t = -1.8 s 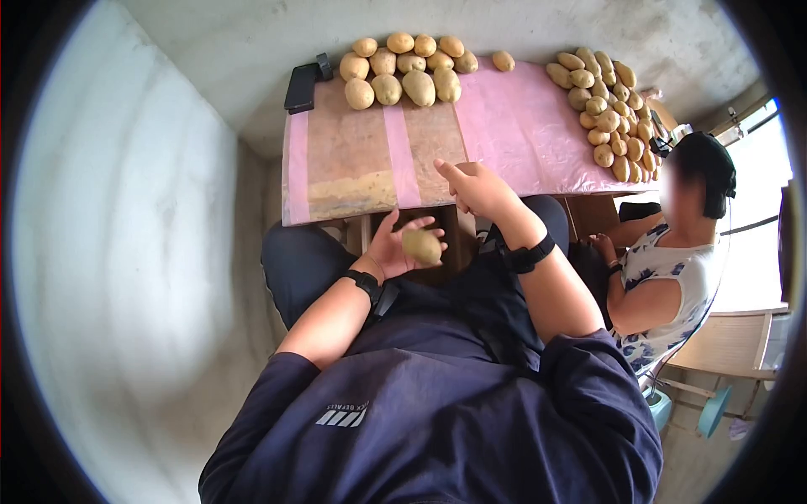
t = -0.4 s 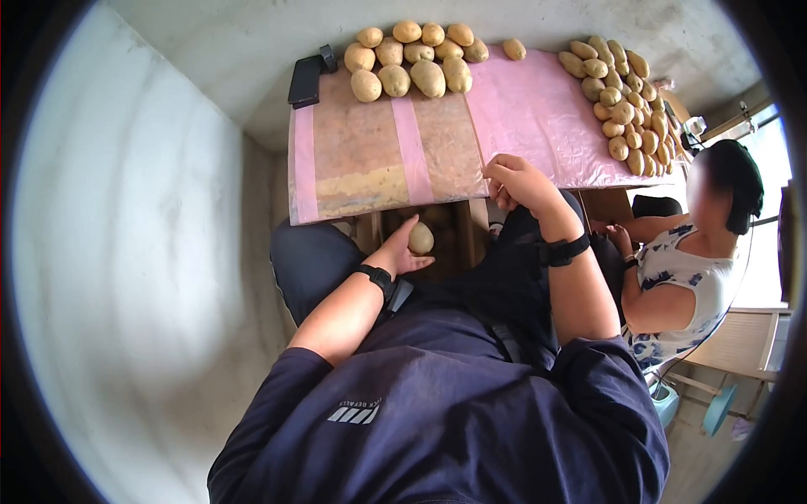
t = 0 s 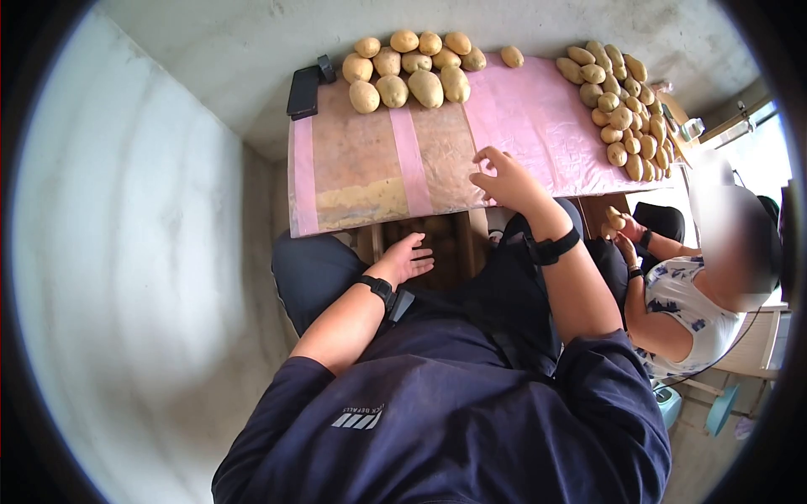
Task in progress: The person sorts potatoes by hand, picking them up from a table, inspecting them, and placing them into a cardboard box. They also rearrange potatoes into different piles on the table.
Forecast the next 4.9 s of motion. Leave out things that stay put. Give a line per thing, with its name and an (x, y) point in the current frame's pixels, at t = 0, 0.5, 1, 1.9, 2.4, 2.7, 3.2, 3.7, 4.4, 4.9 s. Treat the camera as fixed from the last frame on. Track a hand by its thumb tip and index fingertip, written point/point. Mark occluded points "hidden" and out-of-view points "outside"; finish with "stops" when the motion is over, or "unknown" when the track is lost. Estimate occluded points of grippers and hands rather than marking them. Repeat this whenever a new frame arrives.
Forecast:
oblong yellow-green potato: (455, 84) (455, 84) (449, 75) (443, 177) (461, 227) (507, 216) (486, 261) (468, 253) (435, 266) (425, 246)
left hand: (422, 234)/(421, 239) (426, 230)/(430, 236) (430, 231)/(431, 235) (419, 228)/(432, 233) (411, 235)/(423, 239) (411, 236)/(424, 241) (410, 237)/(421, 242) (412, 234)/(424, 240) (423, 238)/(445, 242) (415, 231)/(421, 238)
right hand: (475, 177)/(477, 163) (457, 122)/(454, 86) (450, 99)/(437, 71) (459, 181)/(426, 149) (509, 224)/(440, 210) (547, 179)/(474, 216) (513, 198)/(467, 229) (460, 210)/(439, 237) (429, 244)/(424, 218) (445, 249)/(435, 220)

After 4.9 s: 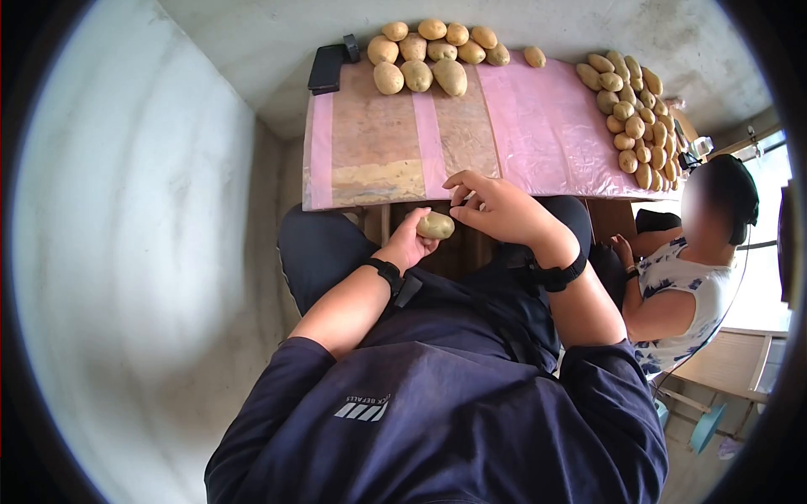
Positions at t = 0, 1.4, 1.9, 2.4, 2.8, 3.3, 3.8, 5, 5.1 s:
oblong yellow-green potato: (450, 77) (450, 77) (449, 70) (481, 91) (550, 200) (531, 222) (457, 250) (474, 255) hidden
left hand: (428, 208)/(433, 217) (433, 214)/(439, 225) (431, 211)/(434, 221) (428, 210)/(435, 221) (434, 214)/(442, 225) (435, 212)/(455, 222) (441, 214)/(463, 233) (437, 219)/(439, 223) (437, 219)/(441, 223)
right hand: (459, 212)/(450, 186) (456, 100)/(462, 63) (443, 87)/(471, 69) (489, 95)/(477, 113) (555, 209)/(532, 219) (520, 253)/(514, 224) (514, 262)/(509, 242) (510, 262)/(502, 250) (507, 260)/(500, 247)

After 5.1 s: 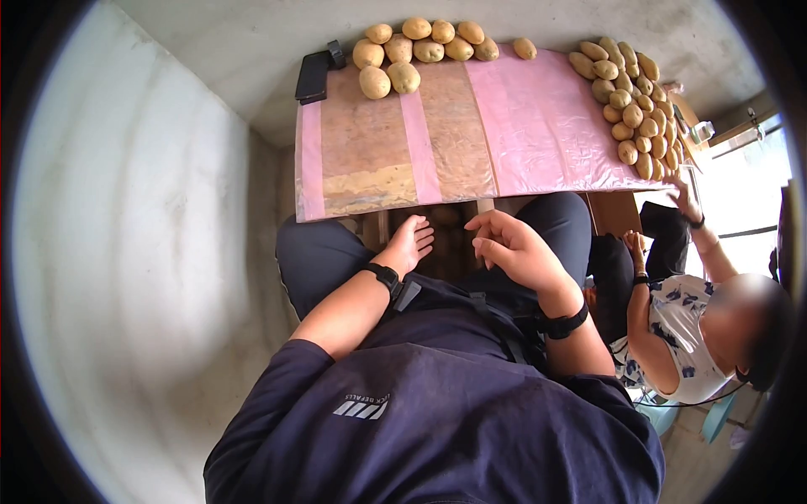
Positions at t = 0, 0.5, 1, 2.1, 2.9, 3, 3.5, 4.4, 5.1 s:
oval greenish-tan potato: (403, 77) (403, 77) (403, 77) (411, 73) (465, 195) (466, 197) (437, 239) (430, 241) hidden
left hand: (422, 217)/(428, 223) (422, 212)/(433, 216) (422, 207)/(434, 209) (419, 197)/(435, 205) (424, 205)/(436, 211) (424, 206)/(436, 212) (422, 209)/(445, 221) (431, 217)/(437, 219) (430, 214)/(431, 218)
right hand: (477, 244)/(470, 232) (466, 203)/(466, 181) (420, 140)/(430, 94) (395, 88)/(407, 57) (456, 176)/(435, 168) (454, 181)/(436, 171) (447, 223)/(445, 194) (463, 216)/(453, 198) (426, 201)/(418, 185)

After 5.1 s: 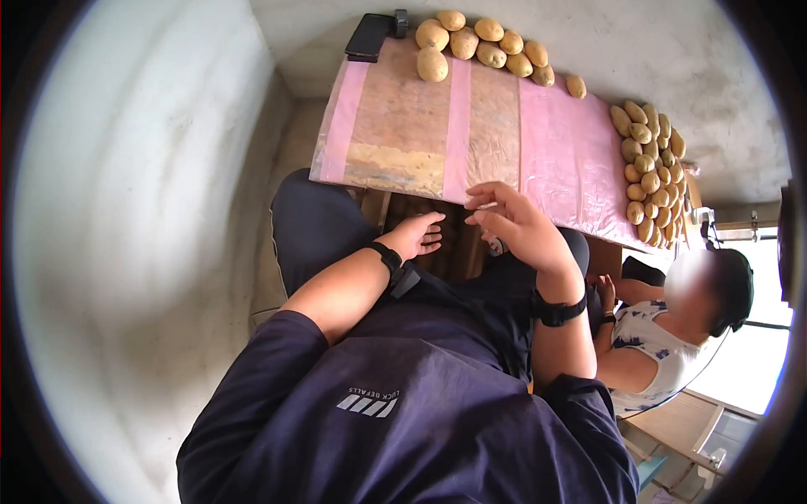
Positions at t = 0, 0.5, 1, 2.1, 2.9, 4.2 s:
oval pale yellow potato: (431, 64) (431, 64) (434, 59) (515, 187) (443, 251) (435, 235)
left hand: (442, 215)/(439, 218) (441, 210)/(436, 214) (436, 207)/(434, 213) (441, 211)/(449, 221) (453, 215)/(466, 238) (434, 221)/(428, 224)
right hand: (479, 216)/(470, 195) (439, 119)/(431, 78) (426, 89)/(418, 65) (516, 241)/(516, 203) (518, 261)/(511, 243) (547, 253)/(540, 248)

